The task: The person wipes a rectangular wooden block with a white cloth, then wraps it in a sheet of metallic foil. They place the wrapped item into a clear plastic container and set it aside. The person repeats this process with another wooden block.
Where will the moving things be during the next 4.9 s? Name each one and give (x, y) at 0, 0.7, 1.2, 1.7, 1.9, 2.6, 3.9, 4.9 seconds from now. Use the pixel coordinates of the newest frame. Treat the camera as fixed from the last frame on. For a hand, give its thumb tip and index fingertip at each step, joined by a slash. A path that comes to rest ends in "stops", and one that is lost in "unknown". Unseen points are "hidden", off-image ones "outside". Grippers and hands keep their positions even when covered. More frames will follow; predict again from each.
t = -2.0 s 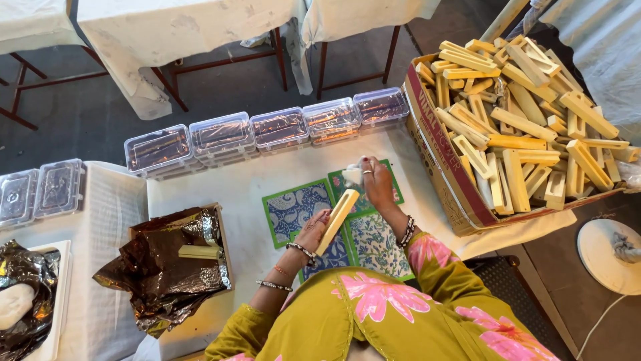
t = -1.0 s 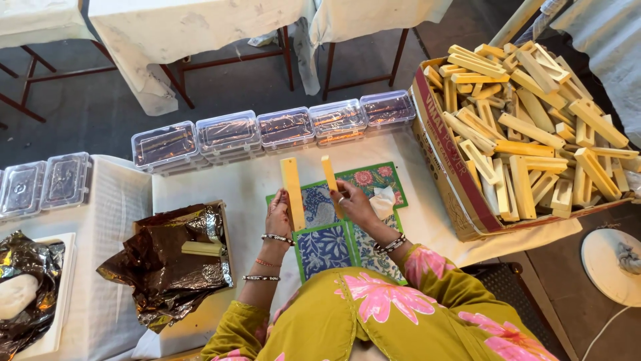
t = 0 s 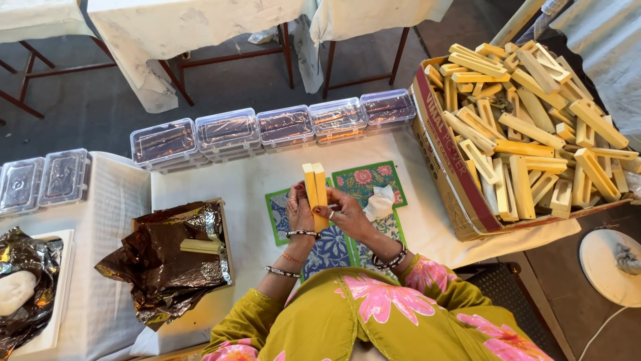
grooved wooden block: (311, 191) (329, 229) (323, 217) (331, 225) (330, 225) (330, 226) (331, 224) (337, 212)
second wooden block: (320, 191) (335, 229) (327, 212) (332, 222) (331, 222) (331, 223) (332, 221) (340, 209)
brown and silver foil sheet: hidden hidden hidden hidden (167, 258) (195, 214) (326, 175) (299, 184)
left hand: (298, 186)/(310, 184) (335, 236)/(331, 221) (289, 227)/(282, 209) (199, 274)/(192, 269) (189, 267)/(192, 264) (192, 224)/(186, 220) (313, 203)/(306, 209) (293, 206)/(293, 208)
right hand: (318, 209)/(315, 191) (337, 234)/(331, 218) (334, 228)/(339, 217) (344, 234)/(347, 223) (344, 234)/(345, 223) (345, 236)/(346, 224) (346, 232)/(346, 223) (346, 225)/(351, 217)

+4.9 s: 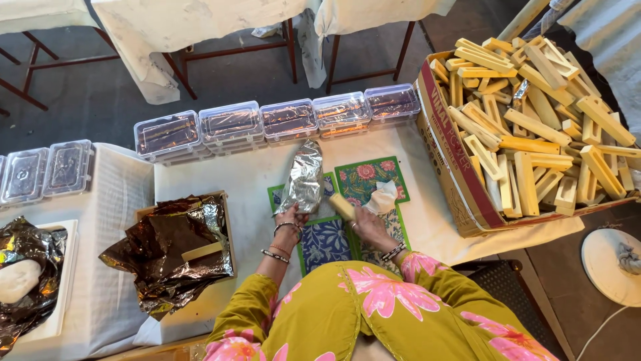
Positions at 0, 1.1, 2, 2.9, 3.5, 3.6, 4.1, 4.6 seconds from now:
grooved wooden block: (342, 209) (332, 208) (320, 233) (322, 233) (328, 231) stops
second wooden block: (345, 206) (333, 204) (320, 229) (322, 229) (328, 227) stops
brown and silver foil sheet: (303, 180) (329, 190) (326, 195) (326, 195) (326, 195) (326, 195) (326, 196) (319, 197)
left hand: (297, 202)/(297, 204) (317, 240)/(317, 230) (318, 247)/(318, 247) (312, 238)/(312, 224) (318, 242)/(318, 238) (321, 244)/(322, 238) (322, 239)/(320, 237) (322, 242)/(324, 234)
right hand: (351, 222)/(356, 214) (344, 219)/(348, 209) (334, 236)/(329, 220) stops

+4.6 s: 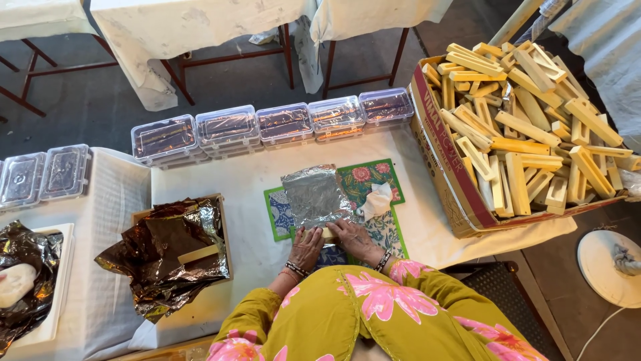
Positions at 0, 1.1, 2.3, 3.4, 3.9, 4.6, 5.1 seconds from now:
brown and silver foil sheet: (317, 200) (313, 211) (309, 211) (307, 217) (316, 206) (328, 193) (316, 212)
left hand: (320, 245)/(322, 237) (317, 260)/(318, 250) (313, 251)/(310, 242) (313, 250)/(304, 241) (307, 230)/(290, 210) (308, 229)/(294, 208) (314, 240)/(311, 222)
right hand: (335, 238)/(328, 224) (335, 250)/(328, 238) (336, 243)/(328, 234) (330, 235)/(330, 231) (342, 222)/(341, 213) (349, 224)/(347, 213) (340, 225)/(340, 228)

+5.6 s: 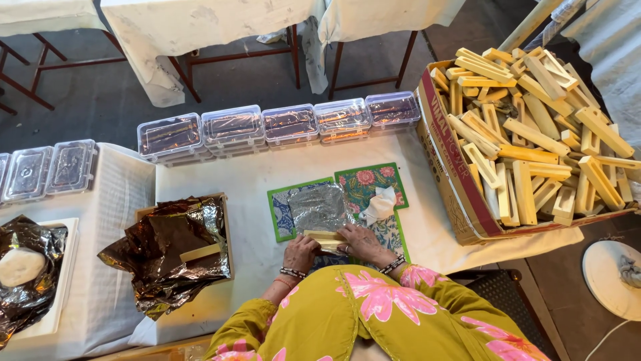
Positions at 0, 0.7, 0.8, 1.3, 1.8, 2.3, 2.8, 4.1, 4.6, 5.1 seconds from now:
grooved wooden block: (324, 245) (324, 253) (326, 253) (328, 255) (328, 261) (328, 260) (329, 257) hidden hidden hidden
second wooden block: (324, 236) (324, 249) (326, 249) (328, 252) (328, 257) (328, 256) (329, 254) hidden hidden hidden
left hand: (316, 249)/(318, 249) (318, 260)/(316, 246) (320, 266)/(321, 258) (325, 269)/(329, 261) (324, 270)/(329, 259) (323, 270)/(325, 262) (324, 268)/(324, 259) (315, 245)/(315, 241) stops
right hand: (338, 248)/(338, 232) (342, 263)/(334, 241) (343, 261)/(334, 241) (343, 262)/(333, 244) (339, 266)/(330, 248) (340, 267)/(333, 249) (337, 267)/(330, 248) (343, 240)/(341, 240) (354, 228)/(355, 226) (340, 261)/(330, 243)

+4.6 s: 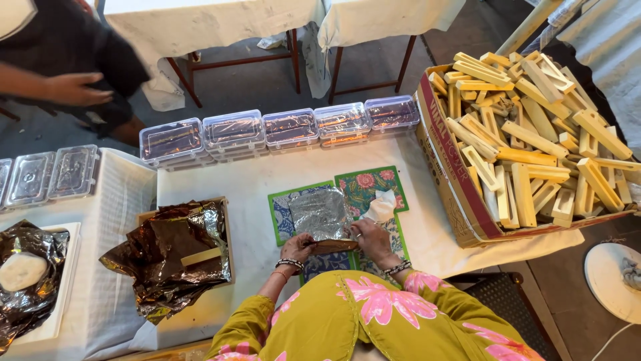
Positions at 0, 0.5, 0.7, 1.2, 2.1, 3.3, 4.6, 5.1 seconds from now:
brown and silver foil sheet: (322, 219) (321, 219) (320, 224) (316, 231) (314, 230) (317, 230) (318, 235) (319, 241)
left hand: (315, 245)/(312, 241) (316, 242)/(313, 240) (313, 246)/(312, 243) (310, 246)/(306, 239) (310, 265)/(312, 249) (315, 254)/(316, 247) (308, 251)/(309, 241) (312, 259)/(312, 251)
right hand: (352, 228)/(353, 226) (338, 262)/(328, 243) (338, 263)/(326, 246) (334, 253)/(323, 247) (339, 244)/(332, 237) (335, 250)/(325, 242) (332, 248)/(325, 235) (338, 258)/(329, 244)

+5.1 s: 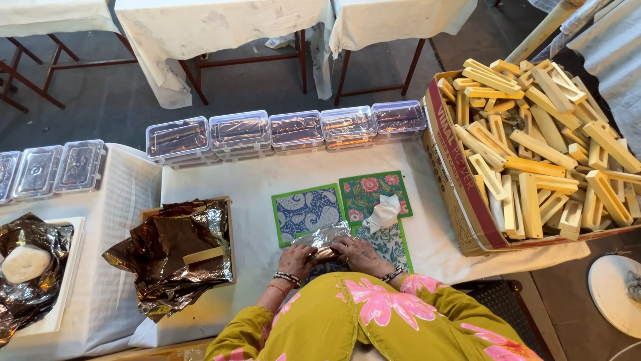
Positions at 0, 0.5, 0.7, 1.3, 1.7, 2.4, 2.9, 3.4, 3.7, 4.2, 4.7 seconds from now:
brown and silver foil sheet: (322, 242) (322, 241) (325, 239) (322, 248) (322, 248) (323, 250) (321, 246) (331, 199) (328, 189) (320, 190) (313, 187)
left hand: (315, 260)/(315, 252) (312, 250)/(310, 239) (313, 253)/(314, 249) (312, 256)/(314, 246) (307, 250)/(311, 244) (311, 252)/(311, 243) (310, 247)/(310, 243) (291, 206)/(290, 198) (312, 195)/(321, 177) (315, 194)/(313, 182) (312, 193)/(312, 188)
right hand: (341, 259)/(332, 245) (338, 243)/(330, 237) (337, 251)/(330, 240) (340, 252)/(330, 242) (340, 244)/(334, 237) (342, 251)/(334, 240) (339, 255)/(330, 237) (339, 209)/(331, 205) (346, 197)/(333, 192) (335, 201)/(328, 184) (335, 201)/(330, 191)

